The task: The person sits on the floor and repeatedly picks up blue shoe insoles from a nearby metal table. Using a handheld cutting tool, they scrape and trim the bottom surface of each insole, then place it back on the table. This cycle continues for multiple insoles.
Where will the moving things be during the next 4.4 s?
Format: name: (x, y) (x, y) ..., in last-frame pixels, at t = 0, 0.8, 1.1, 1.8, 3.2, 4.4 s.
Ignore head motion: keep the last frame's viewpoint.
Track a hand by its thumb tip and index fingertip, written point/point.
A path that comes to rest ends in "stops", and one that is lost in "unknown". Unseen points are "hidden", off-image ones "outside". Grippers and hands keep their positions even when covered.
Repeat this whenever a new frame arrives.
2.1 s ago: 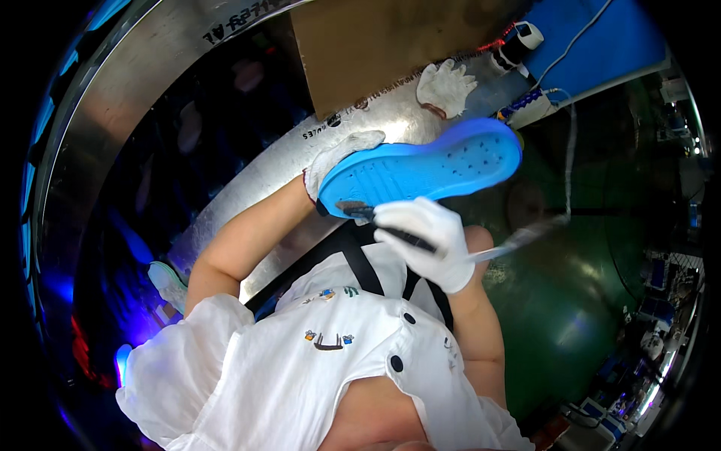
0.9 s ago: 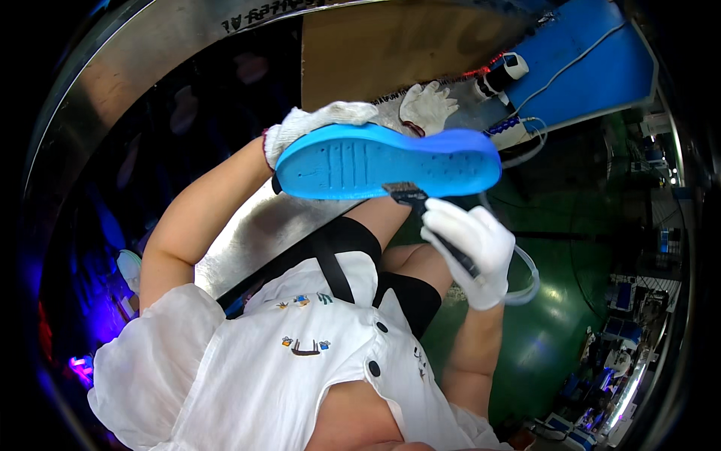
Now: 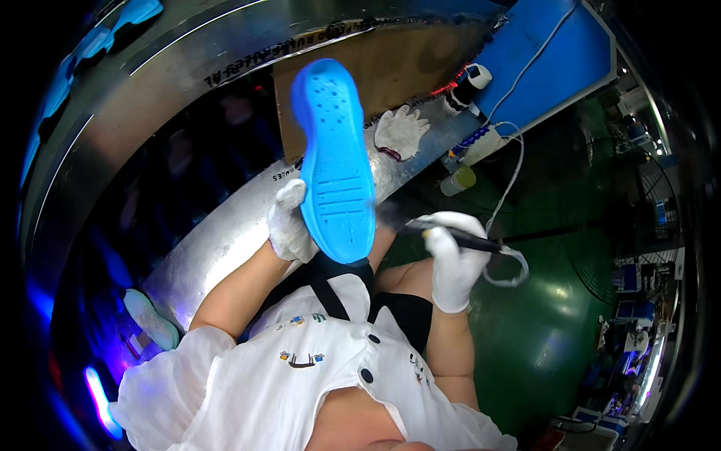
black brush tool with tube: (445, 233) (412, 231) (396, 225) (408, 209) (325, 250) (352, 240)
blue shoe sole: (336, 161) outside stops
blue shoe sole: hidden outside outside (314, 207) (339, 185) (346, 174)
left hand: (294, 181)/(353, 168) outside (145, 31)/(138, 25) (294, 239)/(303, 227) (284, 197)/(344, 196) (285, 167)/(350, 176)
right hand: (421, 228)/(426, 216) (404, 234)/(410, 220) (390, 232)/(396, 218) (408, 210)/(413, 204) (330, 239)/(333, 234) (335, 252)/(339, 238)

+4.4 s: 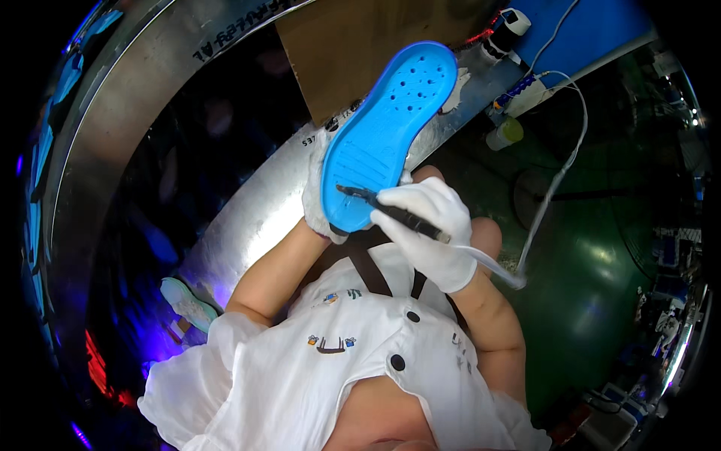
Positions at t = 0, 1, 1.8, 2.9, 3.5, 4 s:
black brush tool with tube: (394, 213) (404, 225) (438, 222) (450, 199) (442, 196) (449, 192)
blue shoe sole: (383, 135) (414, 176) (396, 148) outside stops
blue shoe sole: hidden hidden hidden hidden (87, 50) (114, 17)
left hand: (313, 133)/(388, 137) (376, 156)/(391, 134) (349, 105)/(366, 99) (112, 41)/(110, 36) unknown
right hand: (376, 227)/(380, 212) (406, 242)/(399, 229) (435, 238)/(432, 223) (434, 202)/(439, 185) (434, 201)/(439, 185) (440, 196)/(446, 180)

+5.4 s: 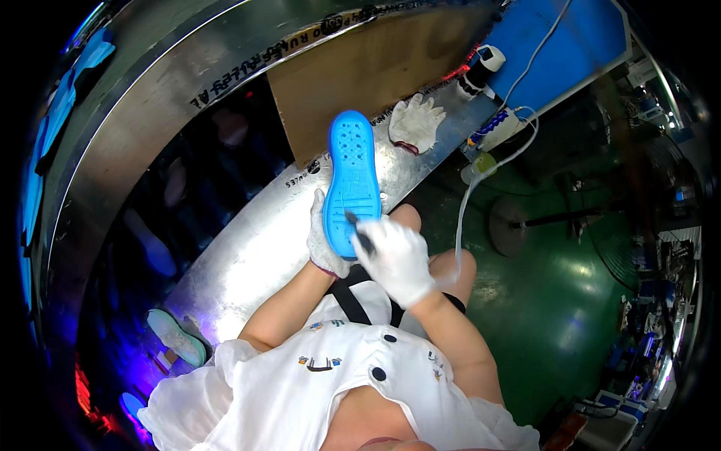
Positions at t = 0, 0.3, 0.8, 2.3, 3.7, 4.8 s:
black brush tool with tube: (363, 236) (363, 251) (361, 268) (387, 267) (401, 228) (436, 224)
blue shoe sole: (353, 184) (370, 192) (361, 182) (398, 219) (387, 176) outside
left hand: (317, 190)/(367, 188) (329, 203)/(391, 201) (319, 194)/(388, 198) (376, 179)/(393, 185) (322, 159)/(381, 161) (160, 95)/(152, 72)
right hand: (364, 233)/(370, 226) (356, 250)/(360, 239) (354, 268)/(358, 259) (377, 276)/(378, 262) (386, 241)/(392, 227) (436, 227)/(440, 214)

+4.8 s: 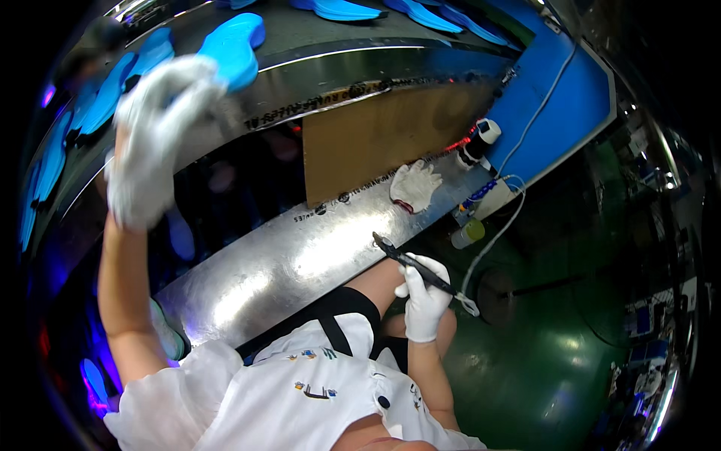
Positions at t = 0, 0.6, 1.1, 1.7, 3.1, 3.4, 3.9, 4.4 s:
black brush tool with tube: (415, 266) (394, 253) (358, 265) (346, 274) (337, 313) (350, 312) (358, 308) (376, 302)
blue shoe sole: (229, 54) (327, 246) (341, 234) (348, 232) (375, 264) (374, 257) (369, 247) (361, 236)
left hand: (223, 109)/(221, 89) (295, 263)/(303, 259) (309, 240)/(343, 246) (300, 242)/(359, 244) (340, 219)/(366, 233) (343, 227)/(355, 229) (351, 210)/(365, 213) (324, 225)/(342, 200)
right hand: (414, 268)/(419, 258) (399, 250)/(398, 248) (343, 261)/(347, 255) (343, 269)/(349, 257) (332, 311)/(331, 301) (350, 308)/(344, 295) (369, 307)/(361, 293) (381, 304)/(375, 289)

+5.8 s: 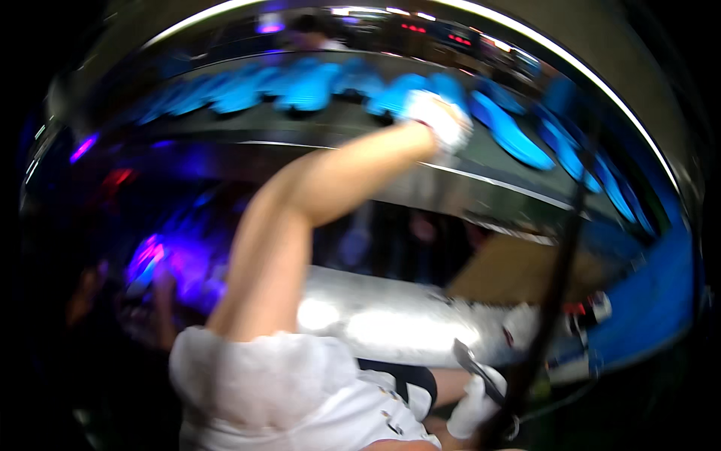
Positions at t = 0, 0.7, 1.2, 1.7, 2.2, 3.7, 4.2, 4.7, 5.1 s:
black brush tool with tube: (480, 374) (465, 342) (467, 342) (505, 393) (475, 356) (447, 373) (420, 382) (434, 386) (463, 392)
blue shoe sole: (448, 92) (456, 109) (455, 110) (493, 272) (445, 336) (465, 325) (469, 367) (465, 373) (472, 364)
left hand: (450, 128)/(447, 124) (456, 133)/(455, 131) (471, 140)/(469, 132) (444, 353)/(458, 342) (426, 312)/(439, 342) (445, 309)/(477, 339) (470, 323)/(477, 345) (465, 332)/(466, 341) (481, 319)/(478, 333)
right hand: (476, 377)/(482, 369) (459, 356)/(465, 355) (458, 352)/(464, 350) (500, 383)/(504, 377) (468, 352)/(471, 353) (439, 369)/(451, 365) (420, 384)/(426, 375) (435, 399)/(438, 388) (457, 405)/(460, 383)

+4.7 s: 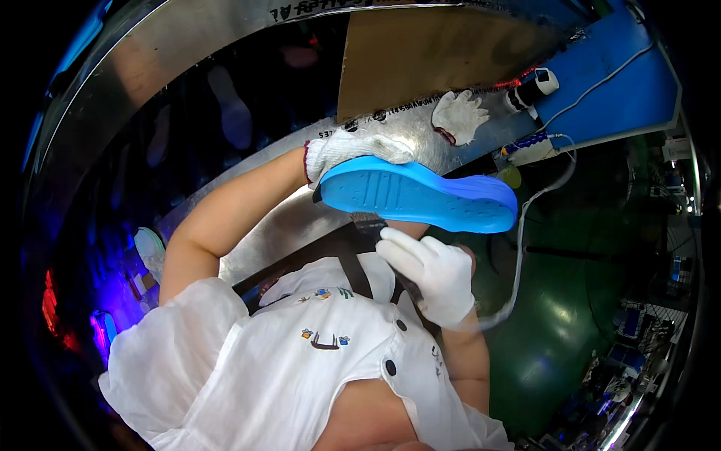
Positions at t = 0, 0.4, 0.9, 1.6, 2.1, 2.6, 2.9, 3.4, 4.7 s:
black brush tool with tube: (389, 248) (428, 245) (455, 233) (451, 241) (461, 218) (414, 185) (370, 193) (430, 196) (367, 238)
blue shoe sole: (417, 196) (420, 186) (428, 160) outside outside hidden hidden hidden hidden
blue shoe sole: hidden hidden hidden hidden outside (359, 175) (366, 163) (387, 173) (416, 193)
left hand: (390, 156)/(397, 163) (401, 136)/(406, 152) (391, 148)/(426, 157) unknown
right hand: (400, 261)/(395, 250) (430, 262)/(419, 238) (432, 233)/(436, 219) (437, 239)/(448, 226) (451, 218)/(461, 209) (407, 182)/(412, 177) (364, 194)/(370, 190) (396, 193)/(405, 186) (373, 255)/(362, 237)

